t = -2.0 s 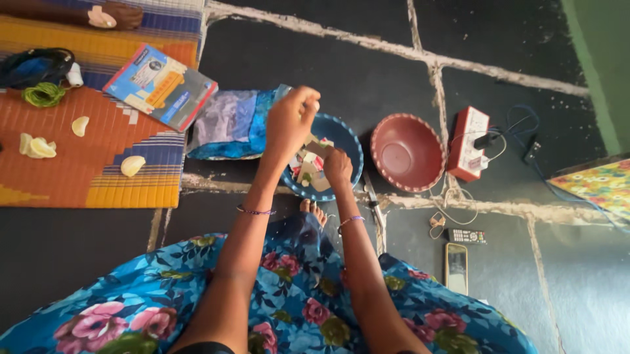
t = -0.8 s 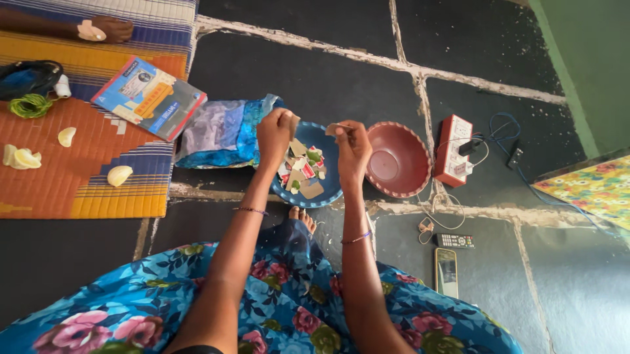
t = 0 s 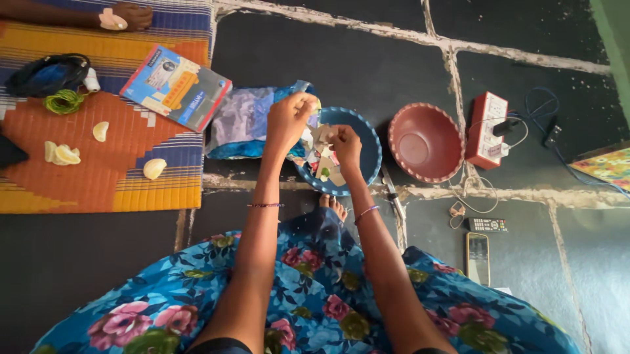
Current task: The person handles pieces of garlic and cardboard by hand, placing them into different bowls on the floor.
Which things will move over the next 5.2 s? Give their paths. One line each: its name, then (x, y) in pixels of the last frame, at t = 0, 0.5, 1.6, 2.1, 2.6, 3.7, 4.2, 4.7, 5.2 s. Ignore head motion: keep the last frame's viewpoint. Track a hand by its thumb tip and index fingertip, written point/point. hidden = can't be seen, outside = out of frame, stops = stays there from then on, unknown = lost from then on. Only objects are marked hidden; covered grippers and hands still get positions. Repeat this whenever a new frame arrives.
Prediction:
pale yellow peeled clove-like segment: hidden hidden hidden hidden (342, 110) (351, 113) (369, 117) (364, 112) (367, 121)
left hand: (314, 102)/(314, 101) (303, 101)/(301, 94) unknown
right hand: (331, 134)/(333, 127) (316, 145)/(310, 128) (277, 180)/(273, 178) (257, 210)/(259, 200) (347, 112)/(345, 97) (372, 124)/(382, 117) (379, 123)/(379, 125) (379, 125)/(381, 131) (378, 127)/(385, 125)

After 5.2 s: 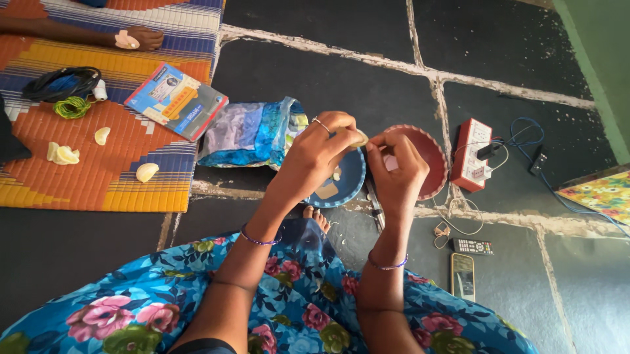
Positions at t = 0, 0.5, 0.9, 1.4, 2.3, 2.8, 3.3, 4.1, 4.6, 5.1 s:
pale yellow peeled clove-like segment: (358, 138) (350, 154) (349, 139) (354, 145) (348, 140) (356, 148) (354, 151) (341, 132) (351, 143) (352, 147)
left hand: (351, 147)/(355, 137) (347, 156)/(350, 147) (355, 157)/(353, 127) (358, 159)/(363, 131) (349, 154)/(348, 122) (359, 162)/(363, 135) (356, 162)/(361, 138) (341, 139)/(339, 108) (352, 156)/(354, 121) (352, 158)/(358, 128)
right hand: (370, 144)/(376, 141) (369, 151)/(369, 149) (362, 148)/(371, 144) (366, 152)/(369, 149) (366, 153)/(375, 154) (367, 155)/(372, 154) (361, 161)/(371, 158) (369, 154)/(376, 157) (360, 159)/(370, 155) (357, 161)/(368, 159)

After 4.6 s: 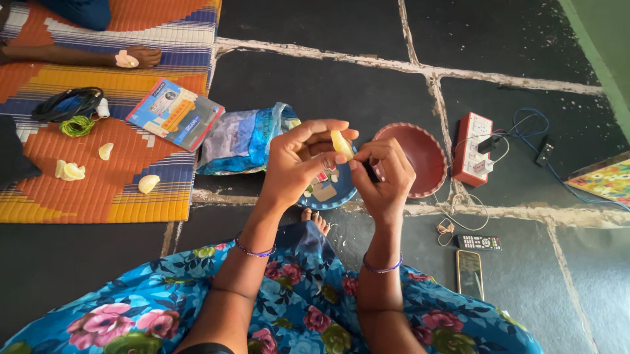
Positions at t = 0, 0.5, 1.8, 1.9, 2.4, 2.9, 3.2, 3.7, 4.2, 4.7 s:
pale yellow peeled clove-like segment: (342, 145) (343, 148) (347, 144) (347, 144) (343, 141) (352, 149) (349, 147) (346, 142) (353, 150) (359, 150)
left hand: (343, 157)/(344, 123) (344, 159)/(348, 130) (350, 155)/(347, 129) (351, 155)/(348, 129) (349, 152)/(344, 125) (357, 161)/(356, 136) (356, 159)/(347, 133) (346, 153)/(335, 120) (353, 160)/(355, 129) (350, 167)/(373, 137)
right hand: (352, 160)/(362, 156) (350, 162)/(360, 160) (351, 150)/(363, 150) (352, 150)/(362, 150) (354, 151)/(366, 149) (362, 162)/(367, 159) (366, 157)/(371, 157) (389, 157)/(383, 155) (361, 158)/(371, 156) (365, 151)/(376, 158)

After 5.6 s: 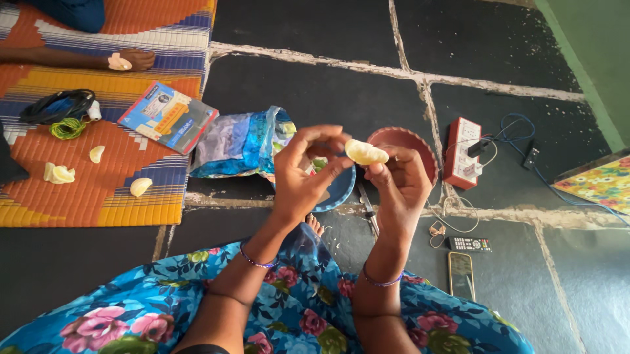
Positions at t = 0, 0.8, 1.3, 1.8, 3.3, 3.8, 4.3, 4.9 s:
pale yellow peeled clove-like segment: (365, 152) (344, 154) (362, 150) (344, 153) (372, 149) (380, 324) hidden hidden
left hand: (351, 162)/(341, 136) (333, 158)/(334, 152) (333, 151)/(334, 144) (328, 147)/(325, 144) (342, 156)/(349, 157) (357, 287)/(372, 290) outside/(364, 343) (351, 344)/(365, 333)
right hand: (375, 162)/(384, 153) (351, 166)/(361, 158) (371, 161)/(377, 153) (352, 162)/(361, 156) (378, 161)/(383, 154) (396, 295)/(411, 290) (417, 344)/outside (403, 336)/(419, 341)

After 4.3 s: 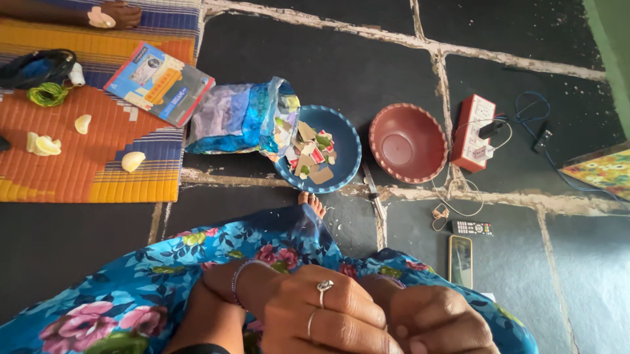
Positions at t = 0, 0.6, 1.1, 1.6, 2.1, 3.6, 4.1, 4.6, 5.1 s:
pale yellow peeled clove-like segment: hidden hidden hidden (391, 196) (389, 198) (396, 204) (391, 161) (399, 171) (397, 323)
left hand: outside outside/(382, 342) (373, 340)/(396, 334) (379, 208)/(381, 178) (371, 200)/(381, 187) (379, 208)/(384, 187) (358, 162)/(353, 155) (347, 155)/(348, 143) (373, 318)/(383, 294)
right hand: (427, 343)/(437, 353) (415, 338)/(429, 341) (421, 344)/(430, 338) (402, 195)/(411, 186) (406, 206)/(410, 192) (410, 220)/(426, 207) (399, 165)/(414, 160) (411, 175)/(419, 165) (437, 302)/(425, 293)

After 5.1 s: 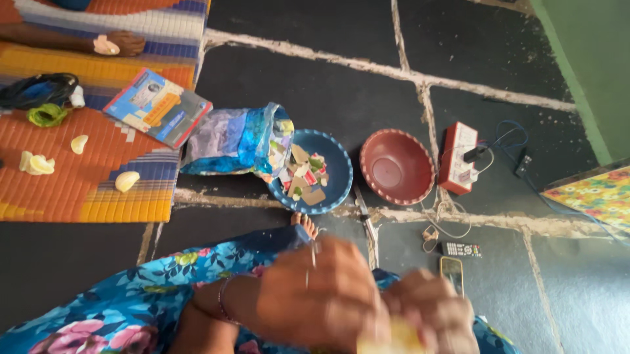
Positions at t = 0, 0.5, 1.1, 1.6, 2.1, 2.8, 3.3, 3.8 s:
pale yellow peeled clove-like segment: (390, 337) (384, 253) (378, 182) (340, 141) (353, 156) (360, 169) (366, 178) (372, 329)
left hand: (366, 331)/(375, 308) outside (360, 191)/(358, 173) (326, 148)/(323, 138) (341, 160)/(338, 145) (347, 169)/(345, 154) (361, 182)/(362, 172) (339, 291)/(357, 293)
right hand: (429, 316)/(417, 308) (409, 343)/outside (390, 189)/(404, 181) (413, 159)/(412, 150) (383, 168)/(394, 157) (399, 165)/(404, 164) (370, 173)/(386, 170) (406, 156)/(411, 154)

